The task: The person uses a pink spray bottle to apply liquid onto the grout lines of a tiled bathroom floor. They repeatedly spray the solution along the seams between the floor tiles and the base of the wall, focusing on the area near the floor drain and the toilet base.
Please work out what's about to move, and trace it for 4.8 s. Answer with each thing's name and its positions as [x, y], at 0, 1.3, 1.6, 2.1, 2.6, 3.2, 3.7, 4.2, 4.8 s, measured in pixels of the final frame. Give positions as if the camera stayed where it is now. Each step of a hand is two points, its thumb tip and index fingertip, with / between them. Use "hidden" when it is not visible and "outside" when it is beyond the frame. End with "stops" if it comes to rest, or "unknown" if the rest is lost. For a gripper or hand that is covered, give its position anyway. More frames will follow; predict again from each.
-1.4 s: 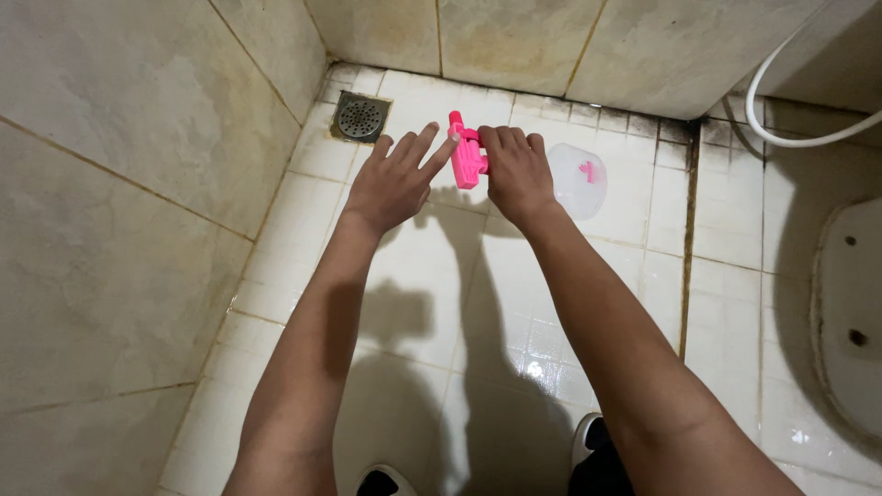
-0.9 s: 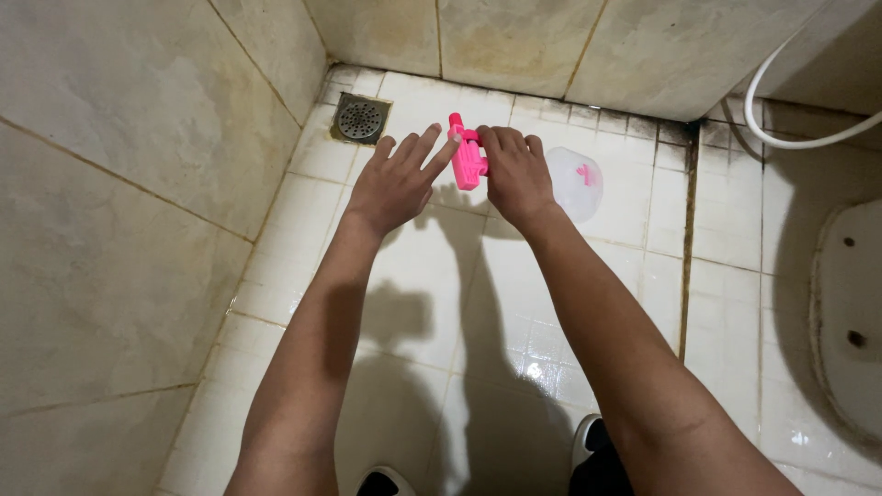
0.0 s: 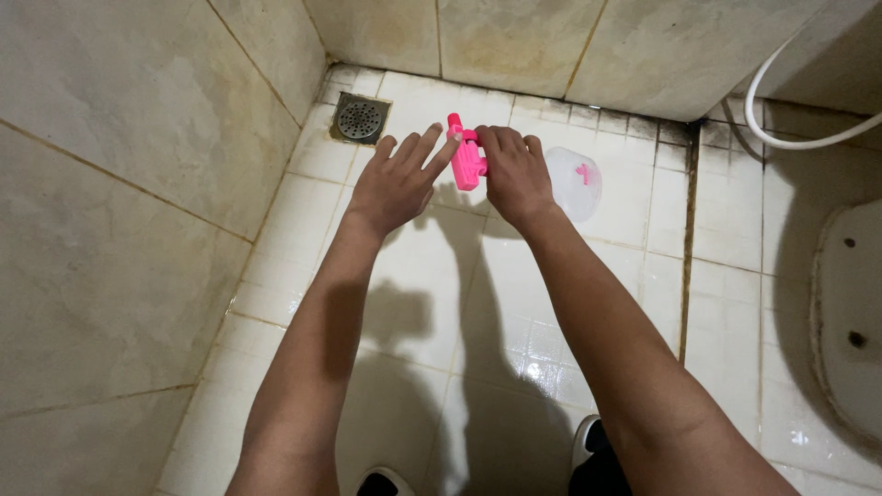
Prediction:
clear spray bottle with pink trigger head: [528, 174] [480, 150] [465, 148] [383, 166] [382, 168] [372, 168] [393, 169] [401, 177] [401, 173]
left hand: [418, 180]/[455, 134] [503, 177]/[450, 89] [466, 134]/[433, 81] [407, 167]/[396, 124] [400, 170]/[410, 144] [395, 165]/[400, 148] [414, 168]/[416, 135] [419, 178]/[426, 150] [422, 176]/[434, 130]
right hand: [496, 165]/[480, 138] [455, 133]/[468, 93] [447, 136]/[455, 108] [483, 173]/[494, 115] [501, 173]/[504, 119] [507, 175]/[506, 124] [508, 178]/[508, 129] stops

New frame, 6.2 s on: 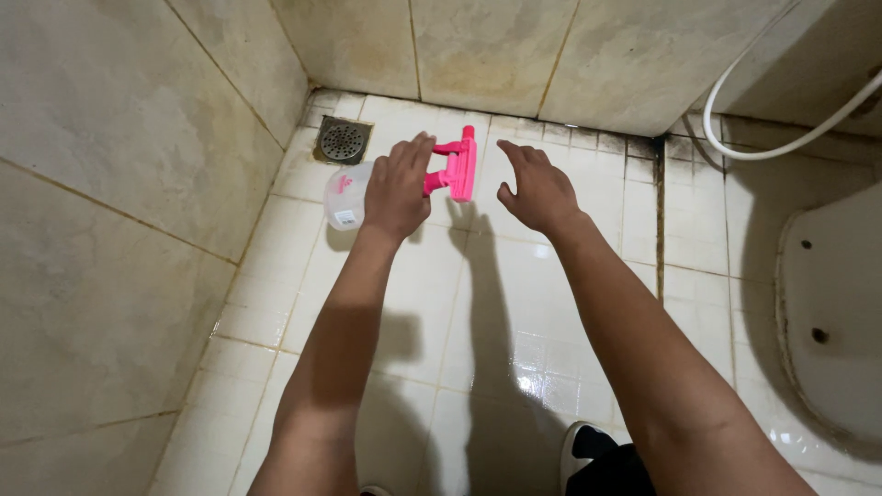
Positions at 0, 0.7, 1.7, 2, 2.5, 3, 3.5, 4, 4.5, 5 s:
left hand: [419, 188]/[430, 142] [422, 187]/[430, 164] [427, 184]/[435, 150] [424, 186]/[429, 163] [421, 182]/[425, 158] [425, 184]/[431, 151] [424, 183]/[430, 150] [425, 186]/[432, 165] [421, 185]/[426, 166] [418, 188]/[425, 170]

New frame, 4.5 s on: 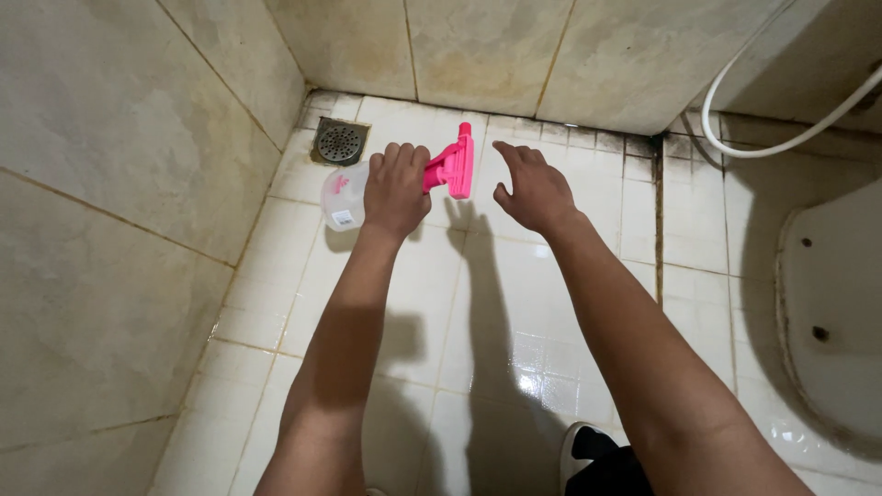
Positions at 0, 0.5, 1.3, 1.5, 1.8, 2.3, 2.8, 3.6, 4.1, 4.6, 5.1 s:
left hand: [417, 184]/[422, 165] [414, 187]/[422, 169] [416, 186]/[423, 167] [419, 178]/[423, 150] [415, 181]/[422, 162] [417, 176]/[422, 138] [415, 182]/[420, 158] [416, 181]/[425, 148] [420, 178]/[426, 160] [428, 178]/[437, 134] [429, 181]/[432, 134]
right hand: [501, 188]/[500, 144] [500, 189]/[499, 145] [502, 190]/[501, 145] [502, 188]/[501, 145] [499, 189]/[497, 147] [500, 190]/[498, 146] [500, 190]/[498, 148] [501, 190]/[499, 147] [499, 192]/[498, 147] [499, 191]/[498, 147] [471, 200]/[472, 148]

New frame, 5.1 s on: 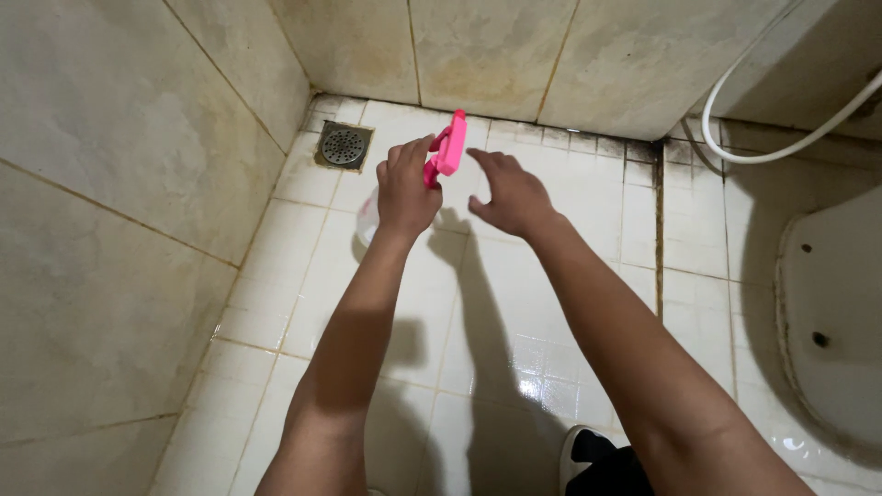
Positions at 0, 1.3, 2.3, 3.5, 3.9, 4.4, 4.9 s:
clear spray bottle with pink trigger head: [409, 187] [462, 188] [522, 195] [764, 209] [737, 190] [777, 191] [858, 177]
left hand: [431, 184]/[432, 137] [453, 185]/[393, 127] [472, 178]/[489, 161] [651, 228]/[662, 191] [656, 220]/[659, 182] [607, 186]/[611, 149] [616, 192]/[628, 165]
right hand: [472, 202]/[472, 151] [455, 212]/[461, 172] [503, 208]/[505, 156] [729, 193]/[735, 169] [712, 171]/[728, 139] [769, 168]/[777, 153] [845, 146]/[876, 128]

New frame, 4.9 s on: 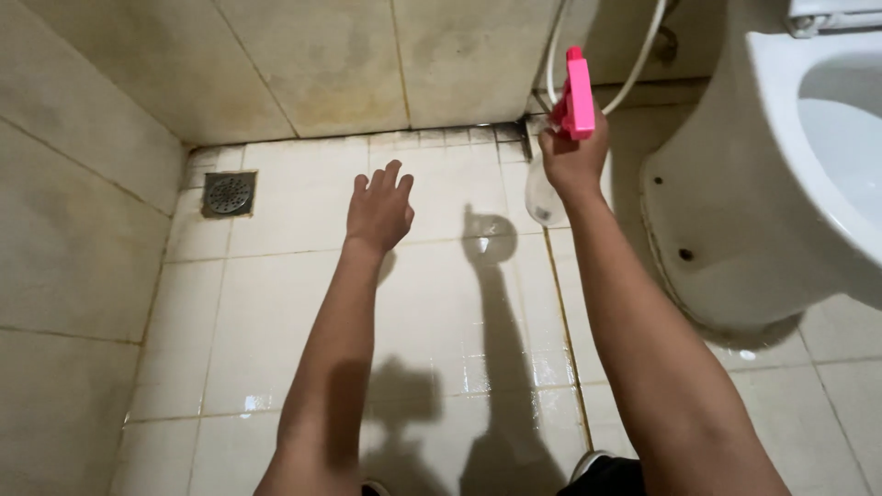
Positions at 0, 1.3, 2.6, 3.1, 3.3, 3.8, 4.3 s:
clear spray bottle with pink trigger head: [562, 152] [533, 135] [490, 142] [510, 153] [503, 154] [517, 178] [531, 192]
right hand: [545, 129]/[557, 111] [515, 110]/[527, 76] [466, 125]/[461, 80] [489, 130]/[491, 112] [483, 136]/[481, 106] [498, 160]/[501, 130] [512, 172]/[520, 159]

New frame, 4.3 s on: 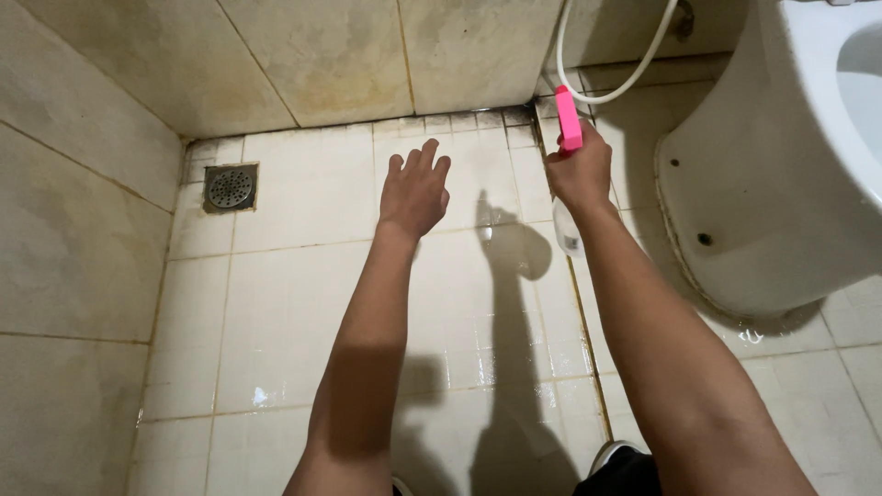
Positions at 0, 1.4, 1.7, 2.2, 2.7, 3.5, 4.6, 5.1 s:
clear spray bottle with pink trigger head: [573, 179] [539, 181] [534, 184] [524, 180] [483, 177] [409, 205] [415, 199] [416, 196]
left hand: [439, 190]/[440, 164] [443, 193]/[444, 163] [446, 195]/[448, 165] [481, 189]/[478, 155] [514, 192]/[452, 110] [431, 195]/[431, 175] [438, 191]/[445, 172] [439, 186]/[445, 169]
right hand: [554, 160]/[562, 146] [517, 166]/[522, 140] [512, 167]/[514, 148] [504, 167]/[507, 135] [465, 149]/[467, 123] [480, 177]/[504, 132] [490, 178]/[500, 136] [491, 177]/[501, 137]

